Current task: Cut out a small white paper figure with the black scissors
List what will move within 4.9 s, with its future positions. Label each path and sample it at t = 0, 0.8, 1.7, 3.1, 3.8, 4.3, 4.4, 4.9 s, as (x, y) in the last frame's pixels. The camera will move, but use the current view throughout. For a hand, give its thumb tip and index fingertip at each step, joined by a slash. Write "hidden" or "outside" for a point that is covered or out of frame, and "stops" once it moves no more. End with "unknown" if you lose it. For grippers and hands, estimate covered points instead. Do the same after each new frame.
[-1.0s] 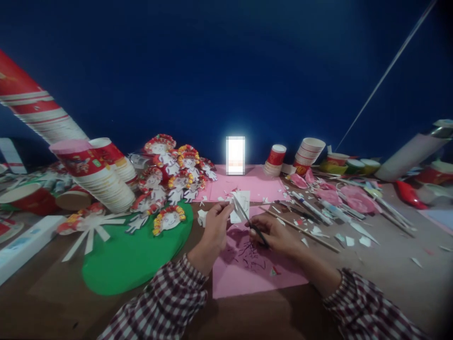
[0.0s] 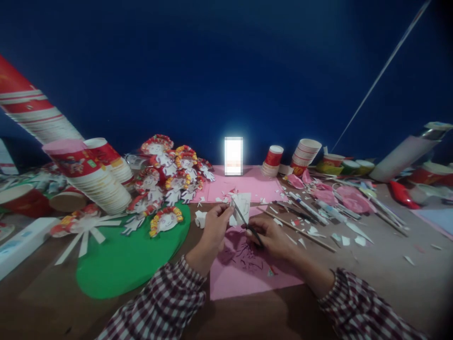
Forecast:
left hand: (236, 206)/(234, 208) (233, 202)/(230, 201) (243, 211)/(237, 209) (245, 213)/(241, 209) stops
right hand: (245, 234)/(245, 234) (246, 228)/(245, 227) (252, 229)/(246, 216) (254, 228)/(247, 216) (254, 229)/(249, 215) stops

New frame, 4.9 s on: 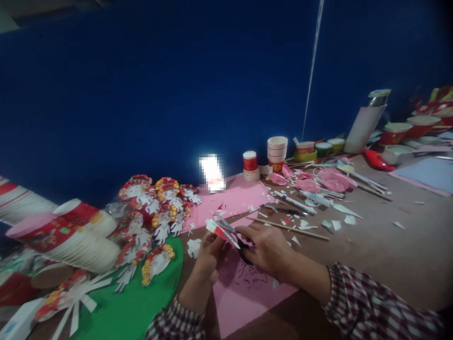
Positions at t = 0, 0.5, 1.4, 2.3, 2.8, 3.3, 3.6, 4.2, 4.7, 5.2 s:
black-handled scissors: (237, 238) (237, 237) (237, 237) (237, 236) (238, 236) (238, 235) (238, 236) (241, 237) (248, 216) (247, 217)
small white paper cutout with red back: (222, 231) (221, 231) (221, 230) (222, 230) (223, 230) (224, 232) (225, 233) (224, 231) (231, 234) (231, 239)
right hand: (244, 248)/(236, 234) (243, 247)/(235, 233) (243, 248)/(237, 235) (243, 248)/(239, 240) (244, 248)/(239, 238) (245, 246)/(242, 241) (245, 245)/(243, 241) (246, 243)/(244, 242) (241, 225)/(240, 218) (240, 233)/(241, 221)

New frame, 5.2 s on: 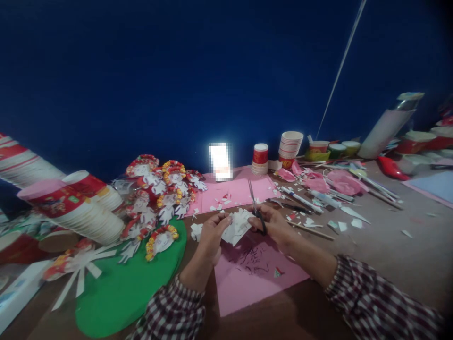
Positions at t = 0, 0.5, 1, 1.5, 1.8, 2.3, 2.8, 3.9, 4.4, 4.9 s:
black-handled scissors: (256, 208) (257, 207) (259, 204) (257, 205) (253, 212) (256, 211) (252, 213) (240, 226) stops
small white paper cutout with red back: (237, 227) (238, 225) (239, 220) (235, 227) (241, 238) (243, 227) (239, 228) (222, 218) stops
left hand: (234, 216)/(231, 216) (235, 217)/(232, 213) (238, 220)/(235, 213) (235, 219)/(235, 218) (242, 230)/(244, 229) (240, 220)/(245, 219) (244, 224)/(243, 216) (226, 216)/(224, 213) (227, 214)/(225, 212) (219, 211)/(224, 211)
right hand: (248, 222)/(248, 211) (250, 218)/(249, 211) (251, 211)/(252, 209) (250, 215)/(252, 207) (246, 226)/(245, 213) (248, 224)/(248, 211) (244, 226)/(245, 212) (238, 237)/(232, 229) stops

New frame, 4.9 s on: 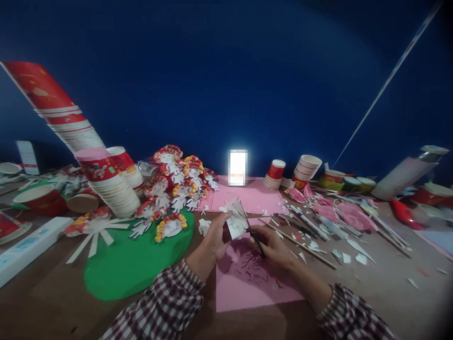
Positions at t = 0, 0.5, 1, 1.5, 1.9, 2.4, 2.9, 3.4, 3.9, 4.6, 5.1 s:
left hand: (233, 212)/(236, 213) (241, 217)/(238, 214) stops

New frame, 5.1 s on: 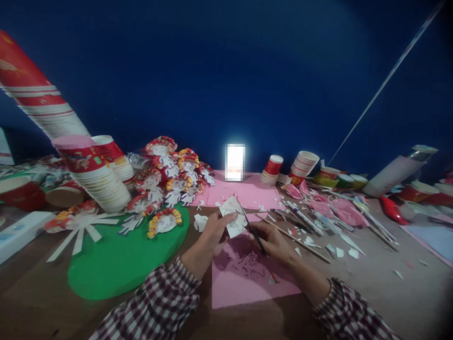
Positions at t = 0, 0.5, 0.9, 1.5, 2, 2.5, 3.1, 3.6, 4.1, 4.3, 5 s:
right hand: (247, 237)/(243, 235) (247, 237)/(242, 233) (246, 238)/(243, 235) (245, 242)/(246, 243) (245, 241)/(246, 242) (246, 241)/(247, 243) (245, 242)/(246, 242) (245, 241)/(250, 245) (245, 240)/(250, 245) (245, 240)/(246, 242) (246, 239)/(243, 237)

